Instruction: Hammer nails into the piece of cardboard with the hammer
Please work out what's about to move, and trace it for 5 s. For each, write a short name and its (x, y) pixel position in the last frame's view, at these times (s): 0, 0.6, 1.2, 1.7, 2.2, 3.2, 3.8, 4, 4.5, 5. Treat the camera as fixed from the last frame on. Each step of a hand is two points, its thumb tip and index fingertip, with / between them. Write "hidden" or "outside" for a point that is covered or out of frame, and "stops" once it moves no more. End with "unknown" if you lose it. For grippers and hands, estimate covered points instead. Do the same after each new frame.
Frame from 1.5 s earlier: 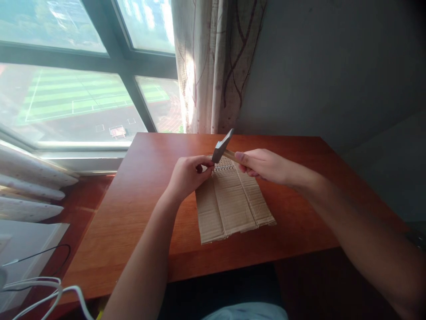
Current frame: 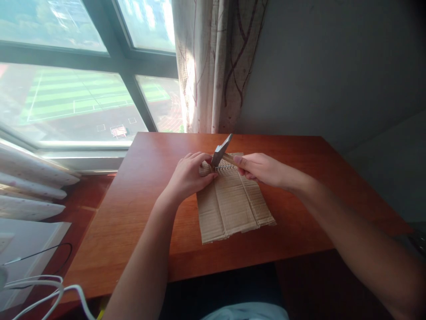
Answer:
wooden-handled hammer: (230, 159) (228, 160) (273, 165) (272, 176) (267, 179) stops
piece of cardboard with nails: (233, 196) (233, 196) (233, 196) (233, 196) (233, 196) (233, 196) (233, 196) (232, 196) (231, 195) (259, 180)
left hand: (214, 175)/(214, 166) (213, 174)/(213, 168) (213, 175)/(213, 167) (214, 175)/(213, 167) (214, 175)/(213, 166) (214, 174)/(214, 166) (211, 164)/(211, 155) (197, 157)/(190, 150) (207, 181)/(211, 181) (245, 173)/(242, 169)
right hand: (235, 154)/(245, 176) (230, 158)/(243, 177) (262, 154)/(263, 155) (264, 165)/(264, 167) (257, 166)/(259, 166) (255, 165)/(258, 166) (256, 164)/(259, 164) (262, 161)/(263, 158) (255, 176)/(240, 181) (279, 173)/(271, 174)

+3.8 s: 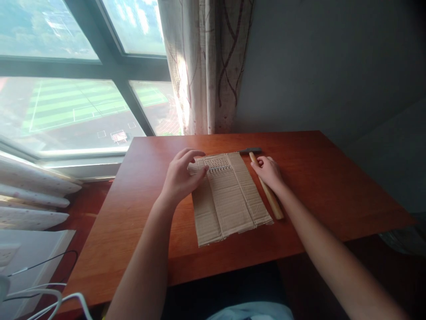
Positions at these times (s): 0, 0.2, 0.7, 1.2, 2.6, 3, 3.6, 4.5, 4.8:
piece of cardboard with nails: (229, 197) (228, 197) (227, 196) (254, 179) (292, 160) stops
left hand: (206, 166)/(205, 157) (191, 160)/(185, 153) (202, 184)/(207, 184) (239, 173)/(237, 169) (236, 169)/(233, 173) unknown
right hand: (253, 163)/(256, 163) (258, 160)/(260, 157) (251, 176)/(237, 181) (275, 171)/(267, 172) (287, 163)/(279, 159) (212, 168)/(206, 173) (213, 178)/(206, 174) stops

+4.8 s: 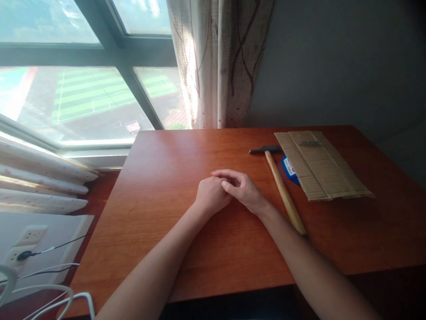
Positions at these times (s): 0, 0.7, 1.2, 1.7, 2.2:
left hand: (229, 188)/(231, 188) (228, 187)/(229, 188) (224, 185)/(223, 187) (211, 180)/(213, 184) (213, 179)/(213, 184)

